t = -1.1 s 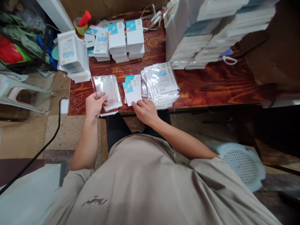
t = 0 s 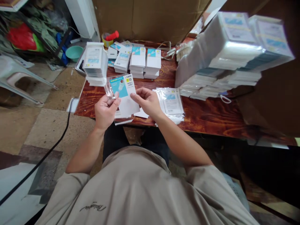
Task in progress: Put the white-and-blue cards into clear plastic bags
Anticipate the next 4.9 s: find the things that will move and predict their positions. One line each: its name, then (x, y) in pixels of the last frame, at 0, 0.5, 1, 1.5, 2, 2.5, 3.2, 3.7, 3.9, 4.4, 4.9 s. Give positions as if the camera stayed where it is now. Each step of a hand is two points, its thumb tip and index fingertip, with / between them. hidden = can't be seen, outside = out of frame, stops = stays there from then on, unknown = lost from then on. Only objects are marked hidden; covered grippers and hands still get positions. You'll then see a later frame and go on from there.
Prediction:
white-and-blue card: (125, 95) (131, 33) hidden hidden hidden hidden hidden hidden hidden hidden hidden
clear plastic bag: (112, 94) (117, 105) (112, 104) (107, 103) (110, 104) (113, 102) (104, 93) (105, 103) (108, 103) (113, 101) (117, 100)
white-and-blue card: hidden (142, 102) (142, 102) (146, 104) (145, 104) (145, 103) (136, 65) (144, 44) (144, 44) hidden hidden
white-and-blue card: hidden hidden hidden hidden hidden hidden (143, 103) (143, 103) (143, 103) (145, 102) (149, 118)
left hand: (121, 98)/(118, 94) (122, 106)/(118, 102) (119, 108)/(118, 106) (116, 103)/(113, 104) (118, 105)/(117, 106) (121, 105)/(119, 107) (117, 94)/(117, 97) (116, 107)/(114, 105) (118, 108)/(116, 106) (124, 107)/(121, 106) (130, 102)/(126, 104)
right hand: (132, 93)/(135, 98) (139, 41)/(137, 43) (138, 115)/(140, 113) (142, 118)/(140, 118) (135, 116)/(139, 105) (142, 115)/(139, 112) (141, 63)/(143, 70) (140, 117)/(143, 112) (143, 117)/(141, 116) (147, 114)/(143, 111) (164, 117)/(161, 122)

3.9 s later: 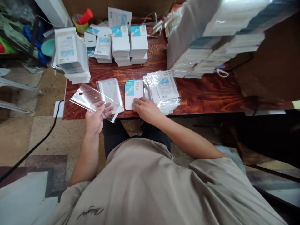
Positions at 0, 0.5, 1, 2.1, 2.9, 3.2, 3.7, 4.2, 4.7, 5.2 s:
clear plastic bag: (95, 102) (99, 98) (103, 96) (162, 80) (171, 87) (171, 87) (171, 87) (171, 87) (171, 87) hidden
white-and-blue card: (134, 94) (136, 93) (142, 110) (163, 78) (171, 85) (171, 85) (171, 85) (171, 85) (171, 85) hidden
clear plastic bag: hidden hidden hidden (110, 94) (111, 91) (108, 87) (106, 89) (106, 96) (122, 112) (171, 89)
white-and-blue card: hidden hidden (137, 93) (137, 93) (137, 93) (138, 95) (145, 101) (143, 109) (123, 111) (172, 88)
clear plastic bag: hidden hidden hidden hidden hidden hidden hidden hidden (114, 88) (110, 94)
left hand: (107, 105)/(104, 104) (112, 102)/(110, 102) (118, 97)/(115, 99) (117, 100)/(107, 97) (100, 95)/(101, 94) (106, 95)/(105, 96) (112, 91)/(111, 95) (121, 101)/(119, 102) (133, 119)/(132, 117) (113, 100)/(104, 94)
right hand: (136, 109)/(135, 108) (140, 106)/(136, 102) (157, 106)/(156, 111) (177, 87)/(174, 87) (136, 109)/(133, 102) (137, 111)/(134, 105) (147, 108)/(144, 106) (151, 109)/(150, 114) (130, 123)/(138, 116) (165, 93)/(169, 88)

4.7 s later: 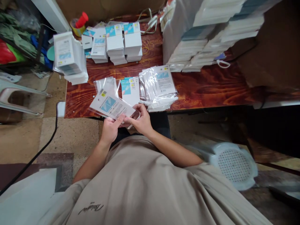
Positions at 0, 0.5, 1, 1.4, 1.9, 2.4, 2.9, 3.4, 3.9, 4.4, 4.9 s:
clear plastic bag: (114, 108) (162, 84) (163, 81) (163, 81) (163, 81) (163, 81) (163, 81) (163, 81) hidden hidden hidden
white-and-blue card: (112, 106) (161, 83) (163, 80) (163, 80) (163, 80) (163, 80) (163, 80) (163, 80) hidden hidden hidden
clear plastic bag: (107, 86) (106, 93) (99, 86) (91, 80) (88, 97) (90, 93) (84, 94) (113, 101) (159, 78) stops
white-and-blue card: (130, 91) (130, 91) (129, 92) (137, 79) (121, 91) (125, 97) (115, 108) (112, 100) (159, 77) stops
clear plastic bag: hidden hidden hidden hidden hidden hidden hidden hidden (108, 93) (99, 91) (98, 85)
white-and-blue card: hidden hidden hidden hidden hidden hidden (131, 91) (131, 91) (131, 91) (130, 91) (127, 111)
left hand: (126, 115)/(127, 114) (110, 98)/(102, 93) unknown
right hand: (124, 119)/(133, 112) (159, 89)/(163, 83) (132, 106)/(132, 106) (144, 83)/(139, 82) (136, 86)/(134, 91) (142, 94)/(139, 97) (128, 117)/(131, 122) (127, 110)/(132, 115) (148, 97)/(152, 90) (133, 101)/(131, 101) (138, 108)/(139, 111)

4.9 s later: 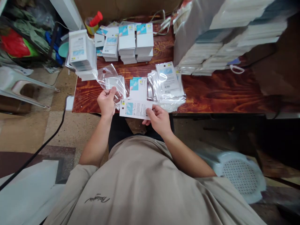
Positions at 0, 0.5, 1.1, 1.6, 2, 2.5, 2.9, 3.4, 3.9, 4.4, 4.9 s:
clear plastic bag: (109, 81) (103, 89) (119, 90) (167, 79) (167, 77) (167, 77) (167, 77) (167, 77) (167, 77) (167, 77) hidden
white-and-blue card: (136, 109) (125, 102) (118, 89) (167, 78) (167, 75) (167, 75) (167, 75) (167, 75) (167, 75) (167, 75) hidden
clear plastic bag: hidden hidden hidden (116, 89) (107, 81) (105, 84) (101, 82) (98, 82) (98, 87) (113, 103) (168, 74)
white-and-blue card: (138, 89) (138, 89) (138, 89) (138, 89) (138, 89) (140, 90) (140, 91) (137, 103) (131, 99) (113, 102) (168, 73)
left hand: (116, 85)/(113, 92) (116, 95)/(113, 95) (125, 101)/(125, 100) (121, 95)/(111, 92) (108, 92)/(105, 92) (111, 88)/(107, 92) (109, 86)/(109, 90) (109, 84)/(111, 87) (114, 89)/(114, 91) (126, 108)/(123, 104) (121, 94)/(112, 90)
right hand: (147, 107)/(146, 110) (133, 112)/(133, 117) (131, 102)/(131, 100) (164, 87)/(164, 82) (147, 88)/(145, 89) (142, 99)/(143, 94) (139, 103)/(138, 103) (153, 94)/(151, 98) (142, 102)/(144, 109) (126, 112)/(134, 111) (181, 83)/(178, 88)

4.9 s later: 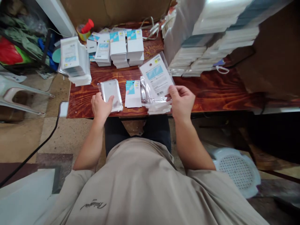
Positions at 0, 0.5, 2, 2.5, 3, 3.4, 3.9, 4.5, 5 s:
clear plastic bag: (157, 77) (159, 84) (159, 84) hidden hidden hidden hidden hidden hidden
white-and-blue card: (157, 76) (159, 83) (159, 83) hidden hidden hidden hidden hidden hidden
clear plastic bag: (110, 94) (109, 95) (111, 105) (158, 83) stops
white-and-blue card: (133, 94) (133, 94) (109, 104) (158, 82) stops
clear plastic bag: hidden hidden (113, 90) (113, 90) (105, 88) (104, 89) (98, 78) (93, 88) (94, 90)
white-and-blue card: hidden hidden (134, 93) (134, 93) (132, 92) (132, 95) (128, 104) (129, 102) (131, 104)
left hand: (115, 97)/(105, 95) (105, 99)/(102, 101) (119, 108)/(118, 106) (113, 100)/(104, 96) (100, 93)/(101, 94) (101, 92)/(103, 93) (100, 86)/(99, 90) (104, 92)/(106, 95) (107, 92)/(108, 96)
right hand: (170, 85)/(168, 90) (132, 107)/(133, 104) unknown

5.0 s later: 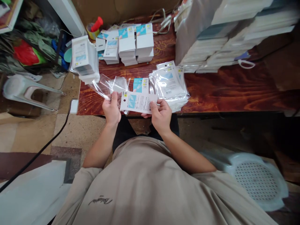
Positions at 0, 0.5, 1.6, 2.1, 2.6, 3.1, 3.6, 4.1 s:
clear plastic bag: (103, 88) (100, 98) (174, 78) (174, 78) (174, 78) (174, 78) hidden hidden
white-and-blue card: (139, 103) (124, 107) (174, 77) (174, 77) (174, 77) (174, 77) hidden hidden
clear plastic bag: hidden (120, 87) (116, 88) (104, 82) (102, 93) (114, 100) (175, 80) (175, 80)
white-and-blue card: (141, 86) (141, 86) (140, 92) (146, 93) (130, 103) (112, 99) (175, 78) (175, 78)
clear plastic bag: hidden hidden hidden hidden hidden (122, 86) (119, 92) (112, 84)
left hand: (115, 90)/(116, 95) (118, 102)/(116, 100) (113, 93)/(109, 93) (110, 87)/(109, 91) (115, 97)/(113, 100) (126, 109)/(125, 109) (121, 97)/(112, 94) (110, 92)/(106, 91)
right hand: (150, 100)/(152, 104) (137, 116)/(137, 115) (139, 108)/(141, 104) (163, 90)/(159, 92) (142, 106)/(141, 109) (125, 113)/(129, 103) (167, 87)/(172, 78) (142, 102)/(141, 102)

